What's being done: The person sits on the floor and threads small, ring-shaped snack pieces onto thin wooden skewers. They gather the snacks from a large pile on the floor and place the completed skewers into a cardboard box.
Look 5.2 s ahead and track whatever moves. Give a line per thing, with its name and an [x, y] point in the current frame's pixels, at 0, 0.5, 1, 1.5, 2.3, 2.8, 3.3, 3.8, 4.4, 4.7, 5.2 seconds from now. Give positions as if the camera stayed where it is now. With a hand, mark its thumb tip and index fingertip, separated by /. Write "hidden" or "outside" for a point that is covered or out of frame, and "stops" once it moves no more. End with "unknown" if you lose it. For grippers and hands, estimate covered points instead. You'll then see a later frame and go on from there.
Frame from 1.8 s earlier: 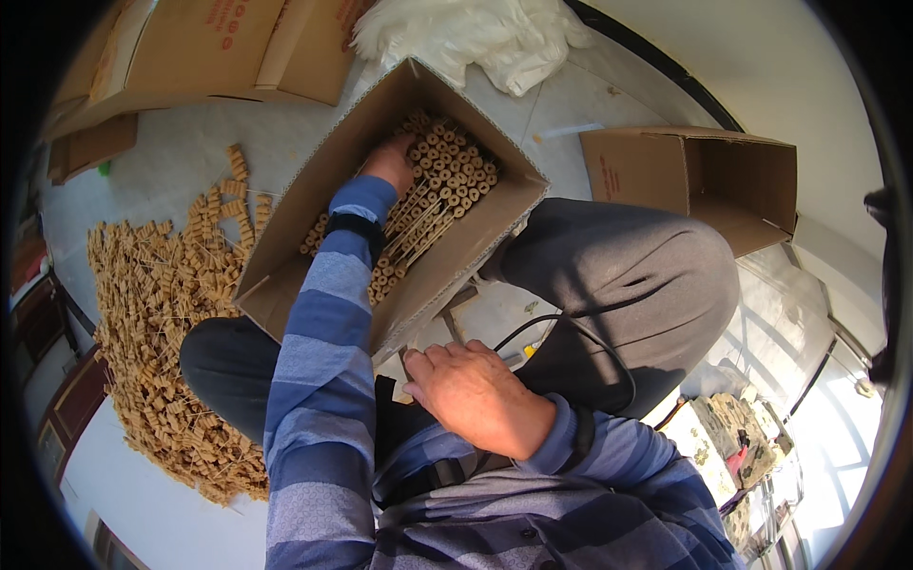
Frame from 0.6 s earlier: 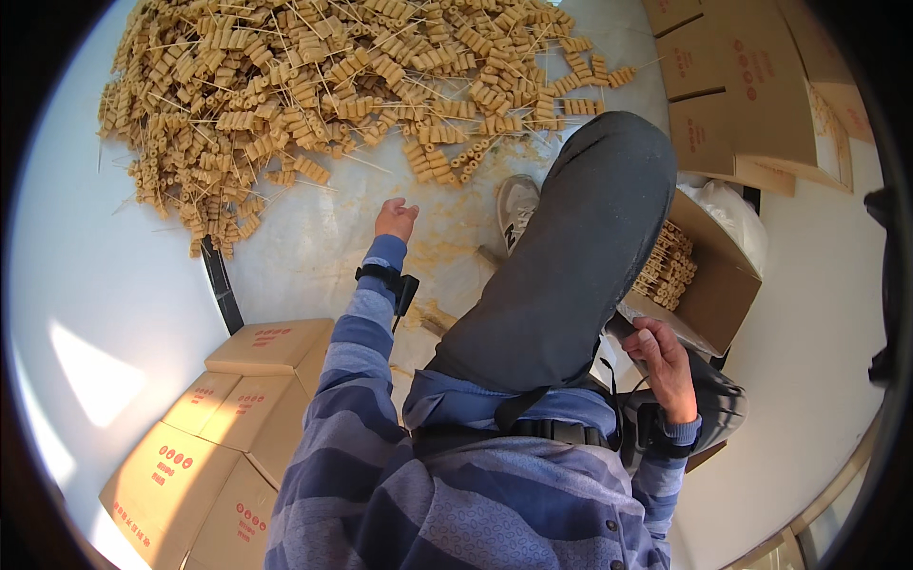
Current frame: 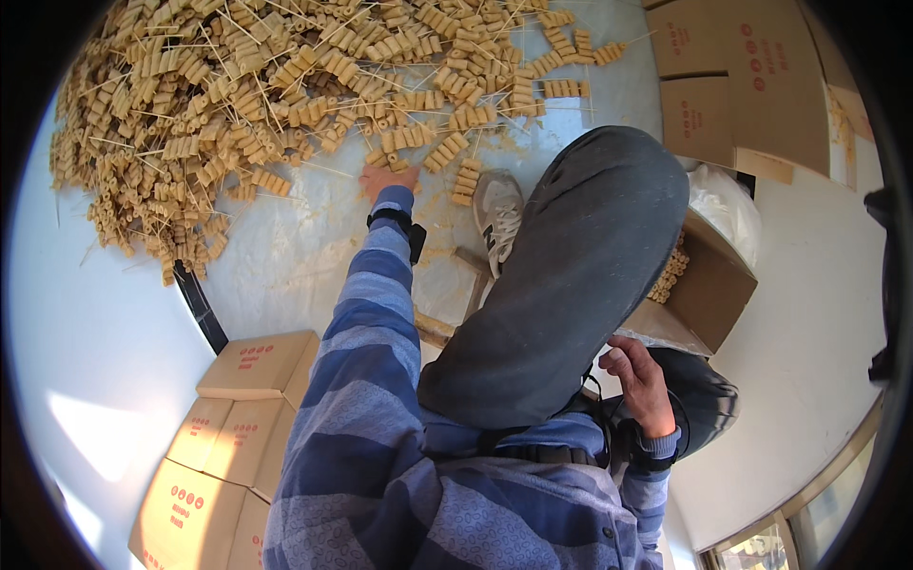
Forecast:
bunch of snack skewers: [388, 157] [371, 199] [364, 193] [384, 194] [370, 219] [385, 251] [456, 438] [744, 278] [763, 336] [756, 377] [717, 462]
left hand: [415, 168]/[369, 172] [396, 208]/[351, 201] [374, 199]/[349, 198] [395, 199]/[378, 196] [388, 216]/[345, 215] [399, 250]/[376, 228] [479, 455]/[527, 393] [469, 188]/[449, 175] [396, 164]/[375, 149] [268, 428]/[212, 230] [704, 443]/[732, 393]
right hand: [616, 354]/[611, 344] [617, 356]/[612, 345] [619, 352]/[614, 341] [621, 352]/[618, 340] [616, 350]/[613, 339] [656, 360]/[656, 342] [555, 376]/[535, 335] [723, 352]/[720, 339] [726, 382]/[692, 372] [717, 409]/[677, 403] [674, 449]/[636, 469]

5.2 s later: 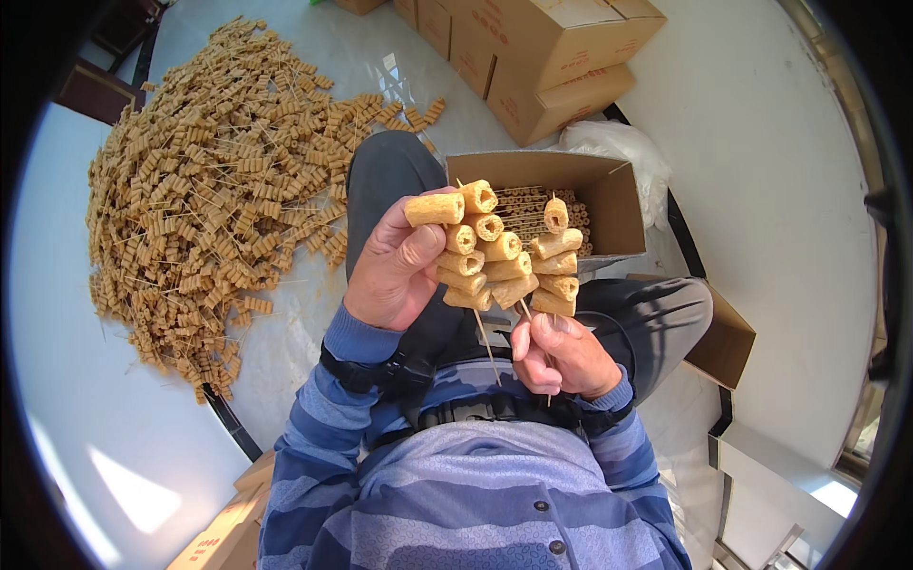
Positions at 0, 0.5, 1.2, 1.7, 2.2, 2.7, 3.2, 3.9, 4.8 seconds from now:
bunch of snack skewers: [502, 254] [480, 260] [479, 254] [475, 251] [451, 241] [464, 246] [468, 249] [462, 251] [458, 236]
left hand: [424, 233]/[447, 196] [385, 227]/[423, 182] [399, 224]/[446, 202] [394, 223]/[453, 204] [383, 202]/[430, 204] [413, 218]/[464, 200] [413, 213]/[474, 191] [410, 221]/[469, 196] [408, 210]/[473, 185]
right hand: [542, 311]/[516, 354] [516, 318]/[495, 351] [507, 310]/[489, 336] [488, 294]/[469, 293] [497, 286]/[478, 293] [493, 281]/[486, 284] [492, 289]/[479, 332] [475, 301]/[466, 341] [495, 285]/[482, 289]

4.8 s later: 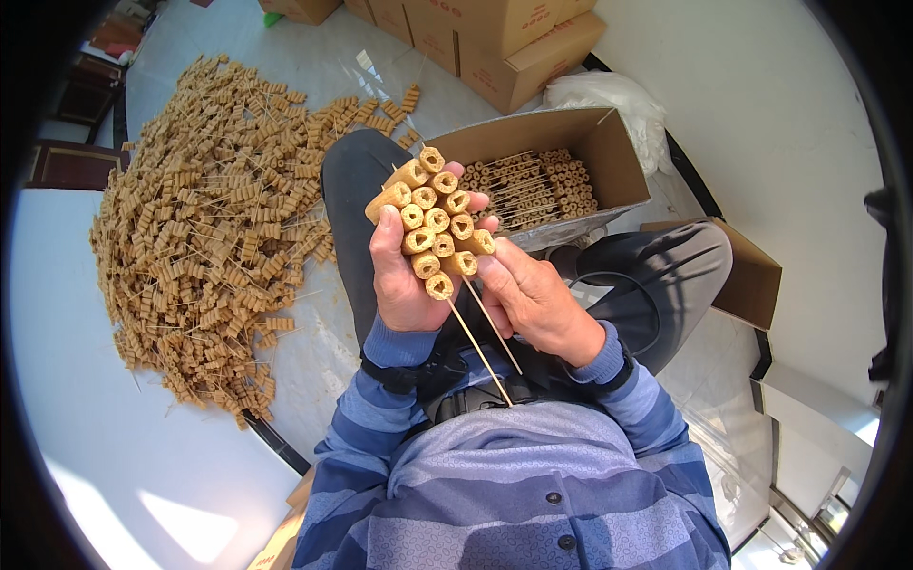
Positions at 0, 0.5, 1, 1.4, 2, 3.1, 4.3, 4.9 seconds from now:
open cardboard box: [539, 178] [539, 178] [539, 178] [539, 178] [553, 173] [566, 165] [564, 168] [558, 169]
bunch of snack skewers: [434, 221] [448, 225] [482, 206] [511, 163] [587, 154] [561, 152] [547, 161] [540, 161]
left hand: [374, 207]/[439, 166] [402, 211]/[442, 170] [456, 236]/[475, 186] [465, 192]/[460, 156] [564, 174]/[574, 138] [548, 171]/[554, 141] [514, 174]/[509, 168] [525, 173]/[517, 168]
right hand: [482, 264]/[473, 270] [485, 291]/[515, 182] [468, 263]/[509, 177] [499, 236]/[519, 162] [555, 243]/[553, 222] [562, 253]/[560, 245] [555, 250]/[554, 245] [545, 254]/[544, 251]

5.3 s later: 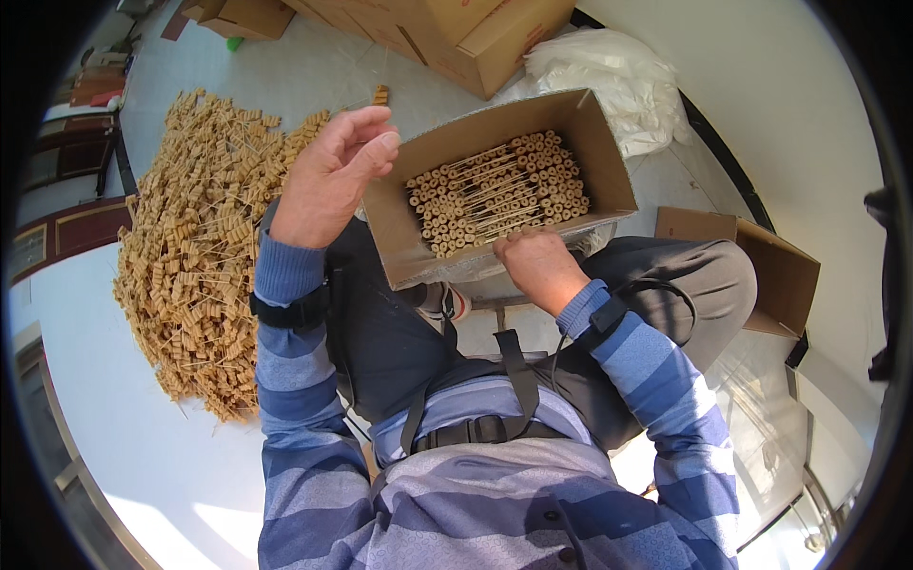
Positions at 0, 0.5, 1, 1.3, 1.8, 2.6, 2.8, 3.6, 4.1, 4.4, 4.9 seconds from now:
open cardboard box: [496, 188] [481, 171] [499, 144] [500, 140] [491, 136] [506, 138] [505, 140] [470, 173] stops
bunch of snack skewers: hidden [343, 272] [343, 272] [343, 272] [344, 273] [337, 324] [348, 329] [217, 331] [188, 296] [230, 260] [227, 249]
left hand: [389, 143]/[386, 123] [355, 381]/[350, 381] [390, 324]/[385, 320] [394, 295]/[389, 291] [373, 247]/[364, 245] [348, 322]/[349, 315] [357, 329]/[359, 320] [305, 371]/[277, 361] [328, 353]/[307, 335] [370, 256]/[386, 264] [378, 277]/[384, 277]
right hand: [512, 260]/[507, 254] [492, 224]/[496, 213] [508, 224]/[508, 211] [508, 226]/[505, 212] [515, 235]/[511, 225] [511, 229]/[509, 216] [506, 229]/[505, 214] [274, 352]/[286, 350] [292, 236]/[267, 247] [343, 253]/[321, 271] [328, 260]/[316, 279]

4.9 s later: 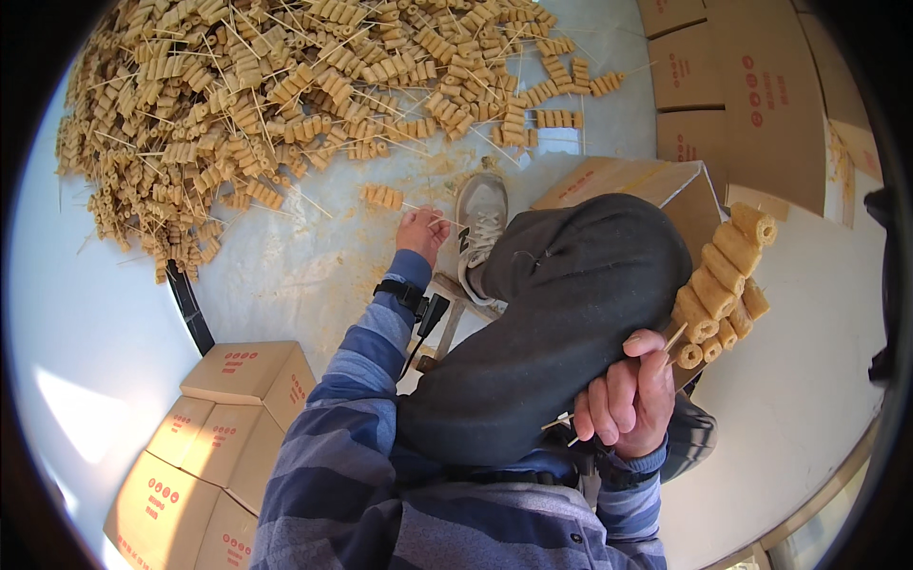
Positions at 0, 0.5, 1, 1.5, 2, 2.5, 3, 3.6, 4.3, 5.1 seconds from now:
bunch of snack skewers: [722, 285] [720, 305] [717, 328] [708, 397] [654, 395] [673, 391] [671, 418] [644, 452] [613, 443] [596, 452]
left hand: [428, 205]/[433, 211] [401, 141]/[406, 147] [368, 162]/[372, 167] [410, 268]/[425, 250] [584, 453]/[576, 448] [580, 466]/[582, 403] [605, 476]/[621, 405] [599, 519]/[637, 436] [573, 508]/[652, 386] [550, 502]/[635, 387]
right hand: [674, 356]/[629, 341] [661, 367]/[617, 351] [640, 360]/[600, 355] [642, 425]/[587, 394] [605, 464]/[557, 449] [622, 448]/[594, 431] [615, 460]/[582, 441] [604, 481]/[558, 468] [580, 483]/[537, 466] [582, 499]/[543, 471]

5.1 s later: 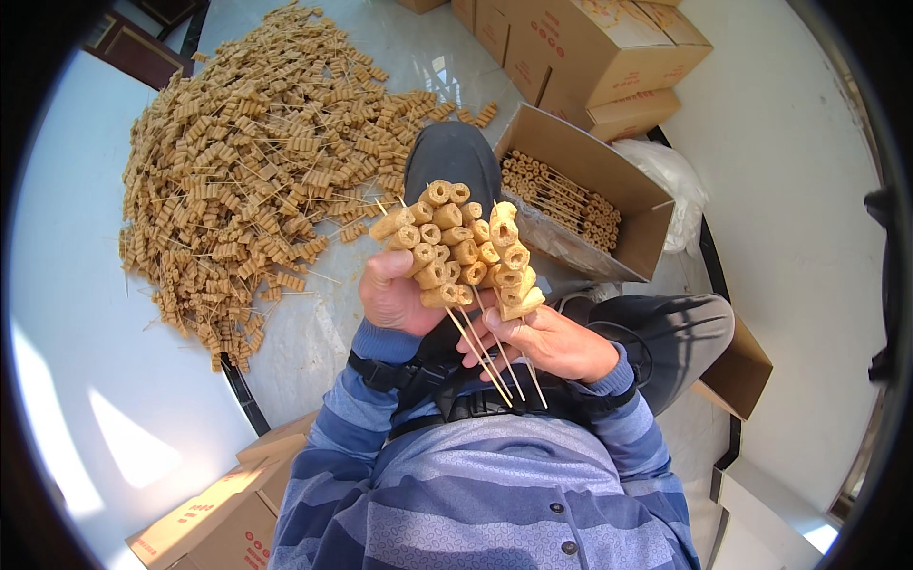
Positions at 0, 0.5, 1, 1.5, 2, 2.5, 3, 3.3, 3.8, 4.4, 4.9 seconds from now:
bunch of snack skewers: [456, 251] [468, 245] [462, 243] [473, 242] [472, 244] [455, 196] [604, 194] [560, 239] [550, 246] [549, 246] [559, 217]
left hand: [399, 256]/[450, 197] [408, 268]/[468, 195] [421, 263]/[468, 193] [429, 266]/[484, 192] [445, 263]/[509, 197] [440, 203]/[486, 144] [588, 212]/[623, 162] [550, 243]/[575, 207] [539, 254]/[559, 217] [536, 242]/[550, 218] [422, 115]/[423, 82]
right hand: [489, 313]/[463, 318] [517, 272]/[512, 271] [527, 278]/[536, 248] [516, 295]/[502, 295] [512, 322]/[500, 309] [538, 297]/[519, 273] [560, 307]/[546, 296] [559, 313]/[549, 295] [555, 320]/[556, 304] [556, 315]/[555, 295] [549, 311]/[544, 303]

